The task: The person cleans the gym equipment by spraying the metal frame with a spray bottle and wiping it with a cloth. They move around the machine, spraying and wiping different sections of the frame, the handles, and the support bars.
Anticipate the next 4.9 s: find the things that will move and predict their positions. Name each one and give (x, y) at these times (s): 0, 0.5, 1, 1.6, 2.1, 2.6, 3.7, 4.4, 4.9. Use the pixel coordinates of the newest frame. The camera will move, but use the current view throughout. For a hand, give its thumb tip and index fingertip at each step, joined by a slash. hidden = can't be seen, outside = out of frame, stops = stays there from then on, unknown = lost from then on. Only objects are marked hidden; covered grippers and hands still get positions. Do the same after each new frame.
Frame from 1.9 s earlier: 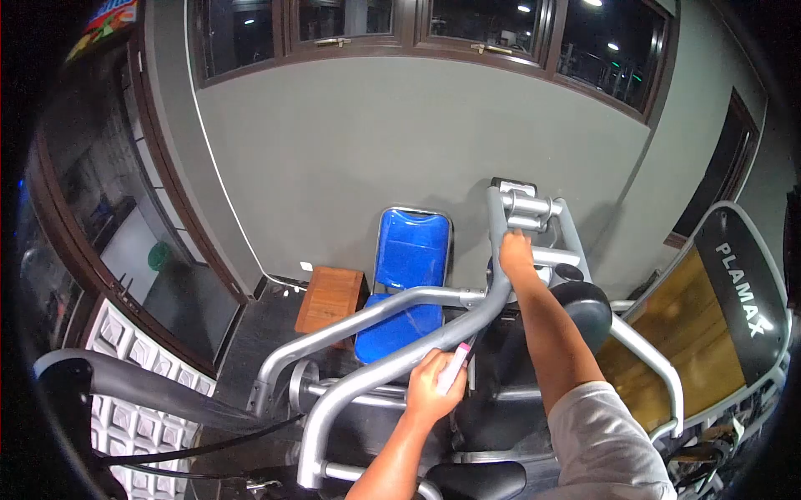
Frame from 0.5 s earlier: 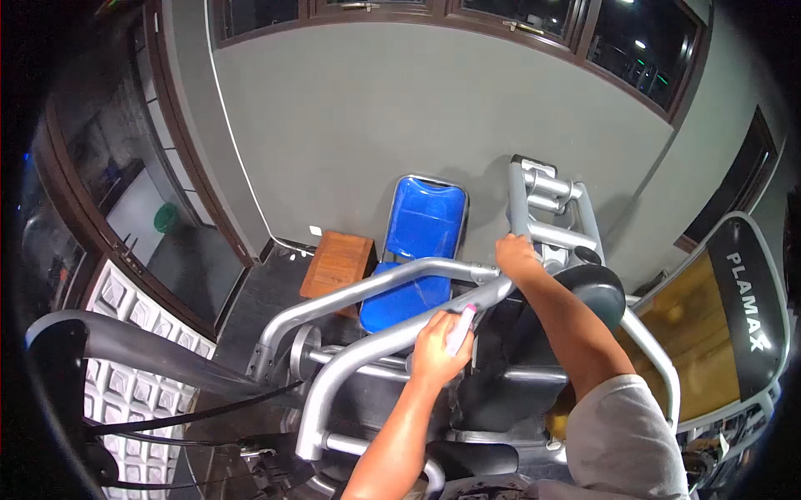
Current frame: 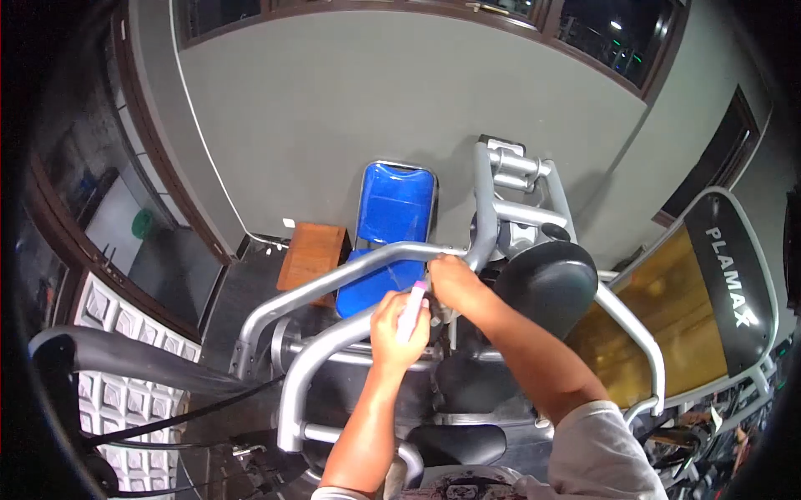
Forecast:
gray-beige cloth: (443, 310) (471, 232) (451, 268) (474, 303) (475, 237) (457, 352) (484, 273) (501, 246) (441, 341)
right hand: (436, 280)/(435, 276) (479, 217)/(484, 213) (460, 277)/(461, 269) (483, 262)/(480, 253) (485, 219)/(487, 218) (445, 312)/(436, 306) (476, 235)/(479, 233) (476, 225)/(479, 223) (438, 298)/(438, 290)

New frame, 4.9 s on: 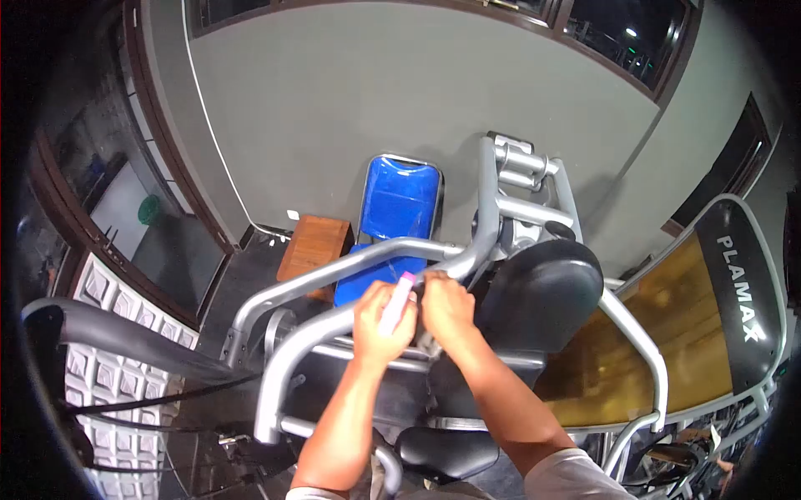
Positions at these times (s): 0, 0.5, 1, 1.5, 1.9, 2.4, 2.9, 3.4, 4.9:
clear spray bottle with pink nozzle: (396, 306) (371, 335) (369, 337) (367, 332) (368, 333) (366, 335) (366, 332) (371, 328) (382, 327)
gray-beige cloth: (429, 340) (484, 237) (434, 310) (477, 241) (479, 297) (484, 255) (467, 281) (477, 270) (483, 253)
left hand: (409, 296)/(405, 296) (378, 297)/(377, 290) (380, 297)/(377, 289) (372, 295)/(370, 284) (377, 295)/(372, 278) (374, 298)/(369, 278) (377, 301)/(374, 291) (387, 302)/(383, 289) (399, 307)/(394, 306)
right hand: (429, 294)/(430, 285) (490, 202)/(493, 194) (443, 292)/(444, 285) (491, 215)/(495, 210) (473, 279)/(466, 267) (488, 215)/(492, 212) (464, 232)/(466, 230) (479, 225)/(484, 222) (485, 215)/(493, 213)

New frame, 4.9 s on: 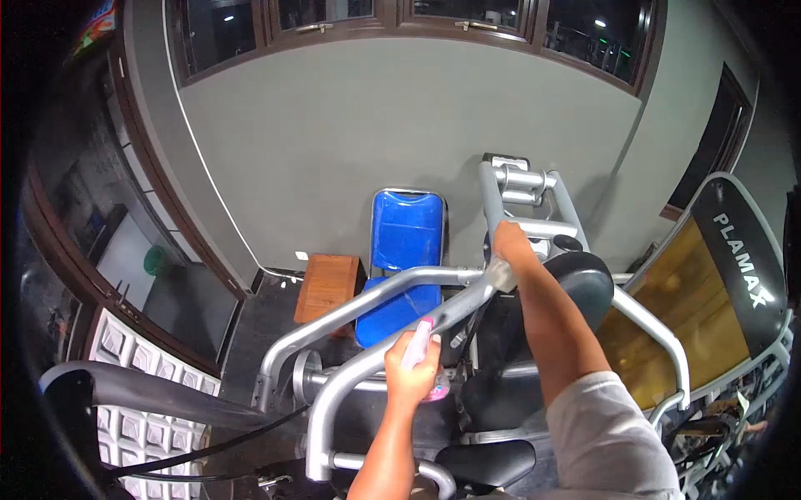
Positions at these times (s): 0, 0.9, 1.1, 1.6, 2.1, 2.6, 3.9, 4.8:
clear spray bottle with pink nozzle: (423, 357) (437, 359) (430, 350) (390, 350) (381, 357) (378, 356) (392, 342) (408, 345)
gray-beige cloth: (499, 274) (494, 270) (512, 241) (435, 359) (467, 322) (505, 297) (496, 300) (489, 292)
left hand: (437, 338)/(432, 337) (454, 350)/(447, 353) (441, 341)/(433, 344) (402, 337)/(397, 340) (392, 339)/(390, 346) (388, 338)/(385, 345) (400, 334)/(395, 337) (420, 336)/(413, 341)
right hand: (496, 239)/(503, 235) (487, 236)/(487, 232) (481, 229)/(484, 228) (413, 328)/(409, 320) (432, 303)/(439, 294) (485, 268)/(483, 263) (466, 282)/(468, 276) (489, 254)/(503, 249)

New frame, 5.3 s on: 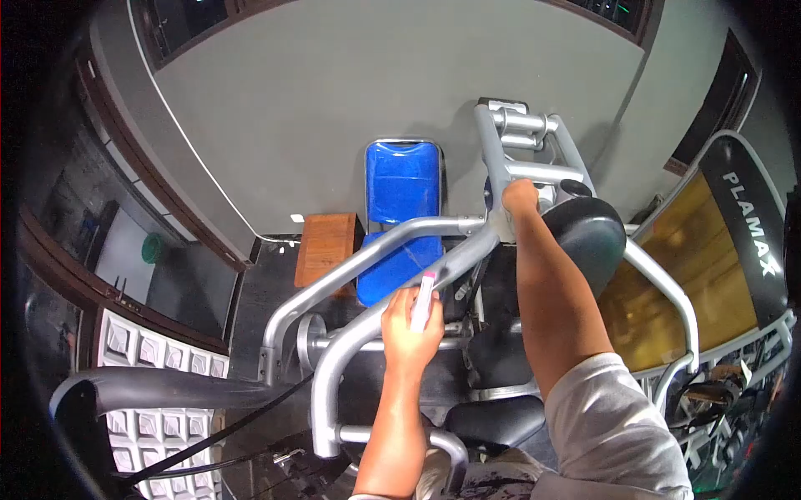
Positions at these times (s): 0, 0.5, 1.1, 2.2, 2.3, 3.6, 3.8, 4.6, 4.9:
clear spray bottle with pink nozzle: (422, 305) (444, 308) (386, 362) (389, 404) (389, 407) (383, 416) (383, 419) (378, 419) (378, 413)
gray-beige cloth: (502, 224) (506, 228) (469, 288) (483, 286) (415, 342) (476, 224) hidden hidden hidden
left hand: (434, 296)/(426, 298) (451, 298)/(444, 301) (403, 347)/(398, 351) (400, 392)/(396, 395) (400, 391)/(396, 394) (393, 401)/(388, 399) stops
right hand: (506, 194)/(509, 193) (513, 188)/(518, 187) (472, 239)/(469, 233) (434, 281)/(430, 271) (416, 308)/(409, 297) (462, 175)/(471, 171) (460, 230)/(483, 217) (466, 237)/(471, 229) (439, 248)/(445, 239)

